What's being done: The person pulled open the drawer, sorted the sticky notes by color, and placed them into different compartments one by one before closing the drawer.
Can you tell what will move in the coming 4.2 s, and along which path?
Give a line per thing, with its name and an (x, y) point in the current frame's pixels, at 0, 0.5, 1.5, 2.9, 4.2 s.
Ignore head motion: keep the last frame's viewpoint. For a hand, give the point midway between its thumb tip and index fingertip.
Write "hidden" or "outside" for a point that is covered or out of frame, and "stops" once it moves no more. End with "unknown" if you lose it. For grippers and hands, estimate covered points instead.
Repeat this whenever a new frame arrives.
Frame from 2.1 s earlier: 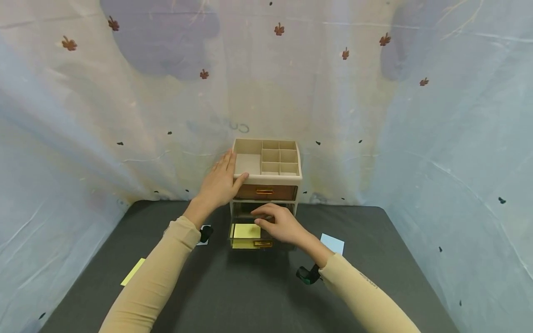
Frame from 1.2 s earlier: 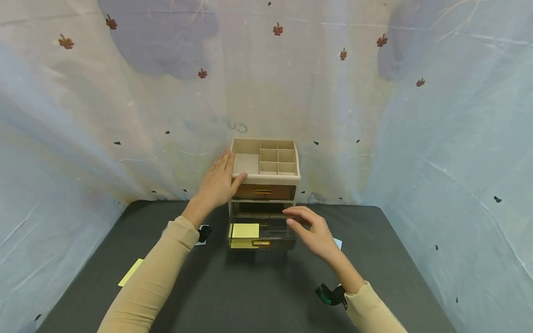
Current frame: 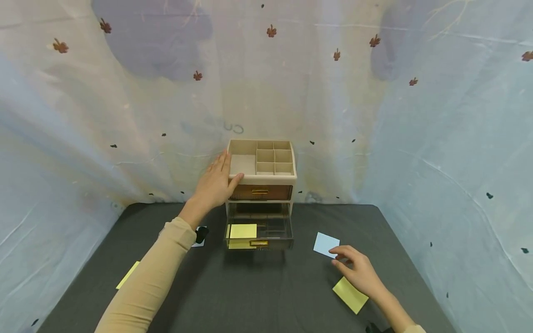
yellow sticky note pad: (350, 295) (350, 295) (350, 293) (354, 296) (333, 253)
right hand: (327, 259) (342, 275) (341, 281) (343, 283) (337, 244)

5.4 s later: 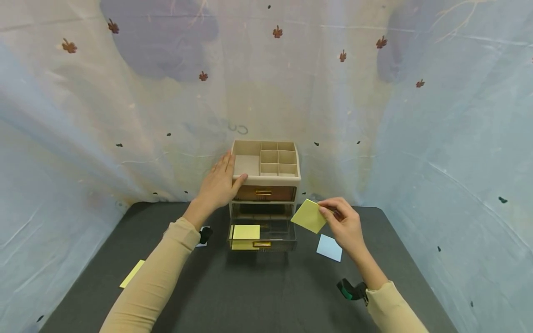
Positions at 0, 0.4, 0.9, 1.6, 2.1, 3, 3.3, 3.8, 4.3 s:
yellow sticky note pad: (310, 216) (294, 215) (280, 218) (274, 229) (271, 231) stops
right hand: (316, 208) (299, 206) (281, 209) (269, 219) (266, 225) stops

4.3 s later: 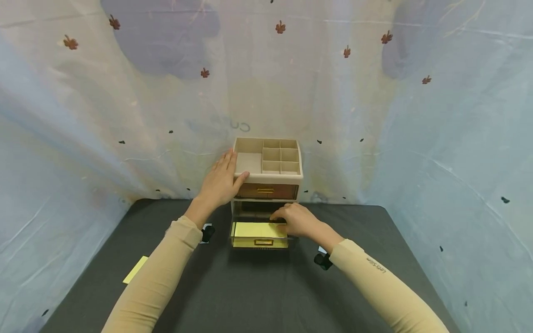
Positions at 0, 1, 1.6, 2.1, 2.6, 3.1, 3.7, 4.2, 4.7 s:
left hand: (238, 161) (209, 172) (171, 192) (151, 221) (142, 249) (143, 264) (141, 269) (141, 266) (139, 258)
right hand: (270, 225) (276, 184) (288, 170) stops

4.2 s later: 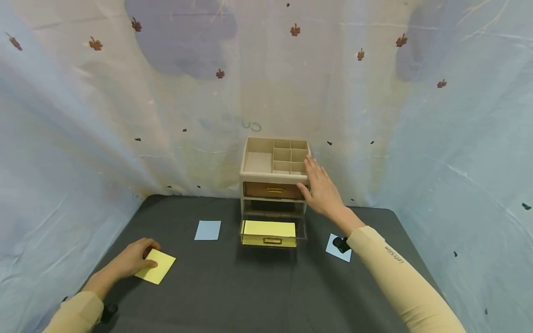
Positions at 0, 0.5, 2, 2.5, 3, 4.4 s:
yellow sticky note pad: (156, 265) (155, 265) (195, 228) (212, 215) (237, 208) (275, 228)
left hand: (154, 259) (152, 251) (179, 219) (197, 205) (222, 198) (266, 219)

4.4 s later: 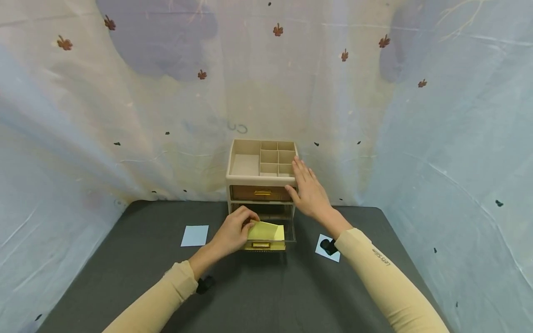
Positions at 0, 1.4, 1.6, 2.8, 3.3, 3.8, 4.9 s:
left hand: (253, 223) (250, 232) (250, 233) (247, 226) (243, 234) (241, 250) (251, 249)

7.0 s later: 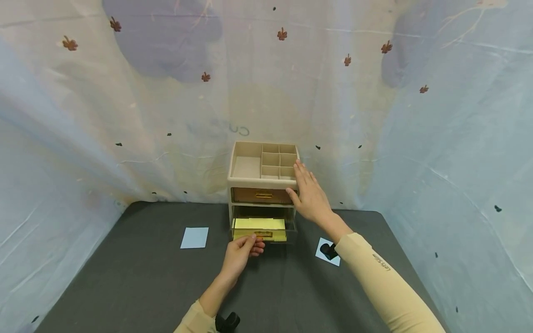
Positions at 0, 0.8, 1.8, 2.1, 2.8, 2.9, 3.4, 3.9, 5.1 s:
translucent drawer with gold handle: (263, 229) (263, 222) (263, 214) stops
left hand: (255, 238) (256, 229) (256, 217) (255, 214) (256, 215) (255, 216) (250, 229) (249, 233) (254, 231)

